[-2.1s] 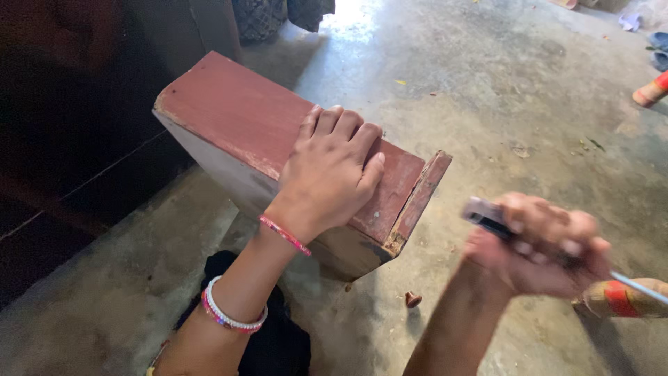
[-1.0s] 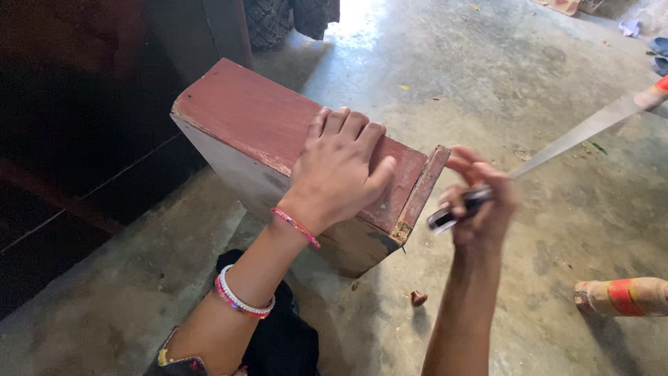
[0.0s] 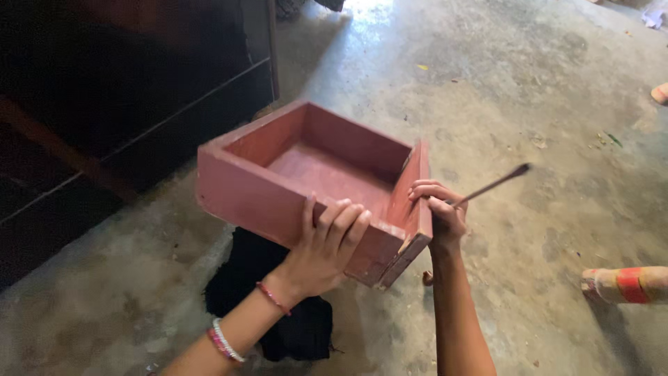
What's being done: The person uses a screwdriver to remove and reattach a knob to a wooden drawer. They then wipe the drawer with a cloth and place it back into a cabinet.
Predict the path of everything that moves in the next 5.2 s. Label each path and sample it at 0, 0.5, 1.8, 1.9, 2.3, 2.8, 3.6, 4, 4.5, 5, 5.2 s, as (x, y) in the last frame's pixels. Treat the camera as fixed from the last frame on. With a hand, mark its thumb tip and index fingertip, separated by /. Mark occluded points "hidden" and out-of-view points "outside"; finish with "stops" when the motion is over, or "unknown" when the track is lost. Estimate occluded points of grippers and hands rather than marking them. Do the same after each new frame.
reddish-brown wooden drawer: (318, 191) (353, 187) (362, 177) (362, 177) (364, 176) (366, 178) (307, 174) (306, 169) (338, 175) (339, 178) (354, 174)
dark-handled screwdriver: (468, 198) (477, 226) (515, 283) (501, 281) (503, 279) (496, 280) (465, 202) (429, 159) (419, 239) (393, 259) (376, 258)
left hand: (356, 253)/(367, 207) (381, 274)/(391, 253) (395, 255)/(394, 254) (395, 255)/(395, 255) (393, 255)/(395, 253) (395, 255)/(396, 255) (252, 250)/(270, 238) (305, 264)/(304, 243) (253, 194)/(260, 191) (321, 205)/(269, 191) (321, 201)/(278, 169)
right hand: (438, 206)/(416, 197) (453, 227)/(437, 229) (526, 273)/(516, 274) (503, 272)/(492, 274) (505, 271)/(496, 272) (501, 270)/(488, 269) (450, 192)/(438, 189) (414, 159)/(411, 163) (403, 242)/(406, 253) (376, 254)/(380, 268) (359, 260)/(362, 269)

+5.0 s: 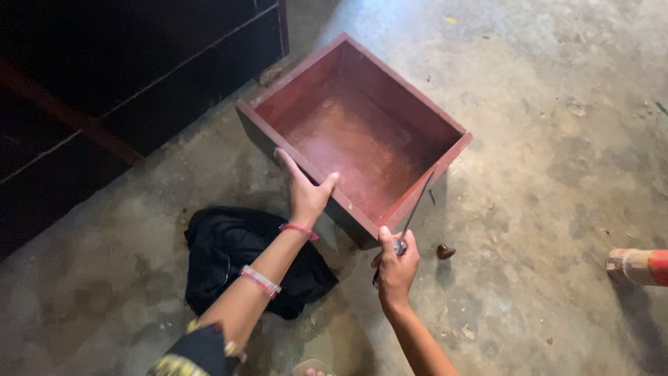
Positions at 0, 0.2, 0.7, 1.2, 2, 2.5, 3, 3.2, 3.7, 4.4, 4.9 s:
reddish-brown wooden drawer: (352, 141) (369, 138) (414, 154) (408, 150) (401, 145) (399, 146) (398, 149) (399, 148) (397, 147) (400, 151) (388, 142)
dark-handled screwdriver: (403, 235) (384, 232) (374, 212) (248, 228) (255, 213) (241, 203) (219, 205) (246, 195) (276, 123) (295, 108) (303, 175)
small brown drawer knob: (446, 252) (446, 252) (446, 252) (446, 252) (446, 252) (446, 252) (446, 252) (446, 252) (446, 252) (446, 252) (432, 249)
left hand: (330, 170)/(275, 150) (330, 165)/(285, 126) (250, 138)/(248, 128) (235, 209)/(253, 224) (260, 196)/(265, 213) (246, 184)/(249, 200) (225, 185)/(231, 200) (254, 180)/(259, 196) (275, 128)/(274, 125) (292, 108)/(294, 109) (336, 199)/(298, 165)
right hand: (385, 228)/(388, 243) (366, 232)/(368, 242) (381, 223)/(380, 223) (380, 195)/(385, 205) (378, 197)/(381, 212) (374, 198)/(379, 211) (374, 198)/(377, 210) (372, 197)/(375, 208) (372, 200)/(376, 212) (374, 202)/(377, 215) (441, 222)/(441, 221)

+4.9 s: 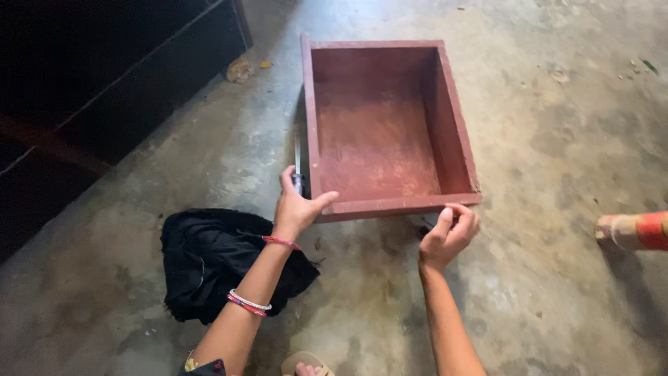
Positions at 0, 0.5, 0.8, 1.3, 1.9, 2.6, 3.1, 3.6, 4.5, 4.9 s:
reddish-brown wooden drawer: (384, 129) (392, 135) (400, 133) stops
dark-handled screwdriver: (297, 172) (300, 187) (308, 213) (303, 211) (295, 210) stops
small brown drawer knob: (431, 245) (427, 241) (426, 235) (388, 242) hidden hidden hidden (399, 187) (425, 236) (405, 210)
black cloth: (230, 264) (230, 264) (230, 264) (303, 287) (367, 310) (339, 273) (328, 256) (300, 244) (295, 234) (215, 245)
left hand: (334, 195)/(292, 162) (310, 194)/(291, 189) (316, 240)/(301, 211) (333, 291)/(323, 278) (424, 233)/(420, 222) (385, 198)/(371, 187) (356, 208)/(365, 190) (314, 170)/(320, 163) (294, 219)/(297, 204) (227, 223)/(227, 190)
right hand: (445, 211)/(445, 209) (417, 242)/(430, 227) (417, 238)/(433, 223) (391, 235)/(393, 221) (441, 246)/(431, 228) (394, 201)/(383, 199) (370, 192)/(373, 194) (441, 175)/(418, 174) (427, 236)/(432, 227) (396, 199)/(403, 184)

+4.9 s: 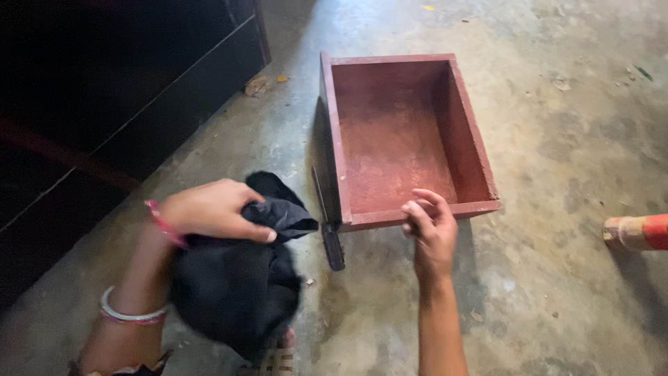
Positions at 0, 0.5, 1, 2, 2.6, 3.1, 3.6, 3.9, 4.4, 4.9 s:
reddish-brown wooden drawer: (405, 140) (405, 140) (405, 140) (401, 152) (399, 153) (398, 147) (409, 158) stops
small brown drawer knob: (417, 217) (386, 178) (348, 202) (334, 180) hidden hidden (389, 177) (363, 188) (316, 207) (318, 203)
left hand: (268, 243)/(262, 215) outside/(366, 375) (371, 267)/(367, 239) (338, 191)/(325, 166) (309, 182)/(318, 176) (299, 178)/(312, 174) (319, 187)/(323, 181) (323, 232)/(321, 213) (303, 202)/(316, 199) (313, 202)/(316, 194)
right hand: (413, 207)/(416, 194) (369, 178)/(373, 171) (339, 203)/(342, 201) (335, 170)/(339, 172) (331, 175)/(325, 172) (318, 176)/(325, 174) (393, 165)/(381, 159) (348, 185)/(339, 182) (322, 215)/(323, 205) (367, 175)/(354, 186)

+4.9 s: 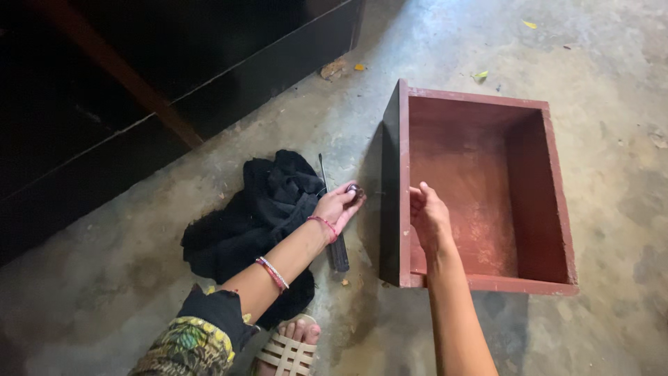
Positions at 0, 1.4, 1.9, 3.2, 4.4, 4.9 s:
small brown drawer knob: (356, 192) (371, 191) (369, 193) (372, 190) (367, 191) (368, 193)
left hand: (352, 190)/(356, 183) (367, 191)/(367, 181) (367, 182)/(364, 192) (369, 197)/(367, 178) (371, 200)/(366, 185) (373, 203)/(369, 184)
right hand: (418, 181)/(400, 188) (402, 197)/(397, 195) (403, 200)/(396, 196) (402, 192)/(394, 194) stops

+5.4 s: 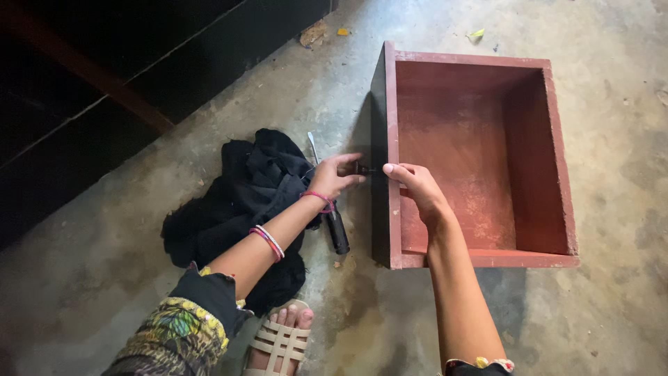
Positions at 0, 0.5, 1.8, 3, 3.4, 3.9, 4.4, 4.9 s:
left hand: (363, 180)/(361, 155) (358, 178)/(354, 148) (356, 175)/(352, 155) (357, 168)/(351, 156) (352, 163)/(350, 153) (359, 158)/(352, 148) (358, 160)/(353, 159) (353, 165)/(359, 145)

